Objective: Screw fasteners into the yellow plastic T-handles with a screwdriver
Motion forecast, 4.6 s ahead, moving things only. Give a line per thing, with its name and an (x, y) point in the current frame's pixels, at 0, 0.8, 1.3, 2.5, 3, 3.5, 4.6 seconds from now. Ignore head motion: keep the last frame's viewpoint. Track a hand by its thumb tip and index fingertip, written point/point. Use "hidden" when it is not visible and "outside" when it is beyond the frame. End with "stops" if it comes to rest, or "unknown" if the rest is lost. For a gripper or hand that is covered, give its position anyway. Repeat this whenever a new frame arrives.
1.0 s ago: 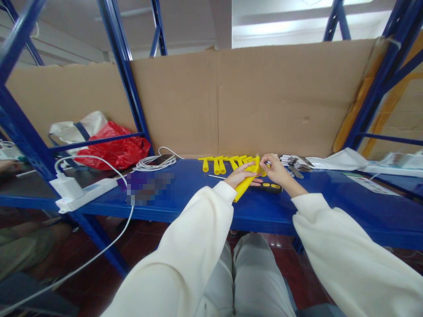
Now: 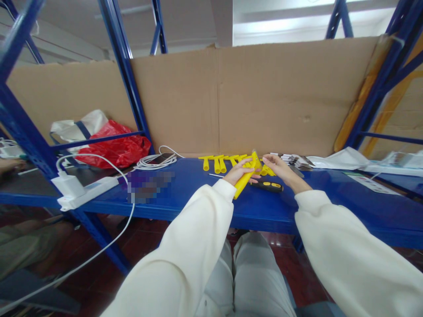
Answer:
yellow plastic T-handle: (245, 178) (231, 171) (229, 171) (229, 174) stops
black and yellow screwdriver: (261, 185) (265, 173) (292, 158) (296, 154) (297, 154) (297, 154) (295, 158)
left hand: (255, 169)/(253, 158) (234, 159)/(226, 150) (232, 161)/(224, 153) (236, 165)/(232, 157) (236, 165)/(232, 158) (238, 164)/(233, 157) (238, 166)/(236, 155)
right hand: (258, 157)/(261, 160) (268, 176)/(270, 170) (301, 141)/(309, 149) (315, 146)/(321, 149) (316, 147)/(321, 150) (315, 147)/(319, 150) (314, 153)/(319, 157)

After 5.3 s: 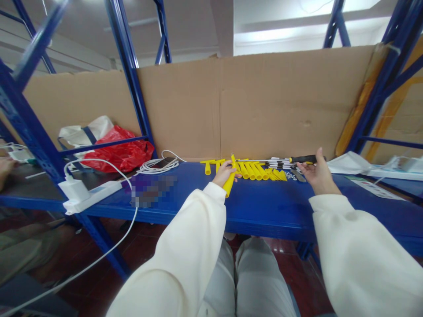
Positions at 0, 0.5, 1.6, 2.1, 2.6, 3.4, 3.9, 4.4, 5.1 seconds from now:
black and yellow screwdriver: (294, 159) (289, 157) hidden hidden (288, 158) (287, 156) (287, 155) (287, 158) (287, 159)

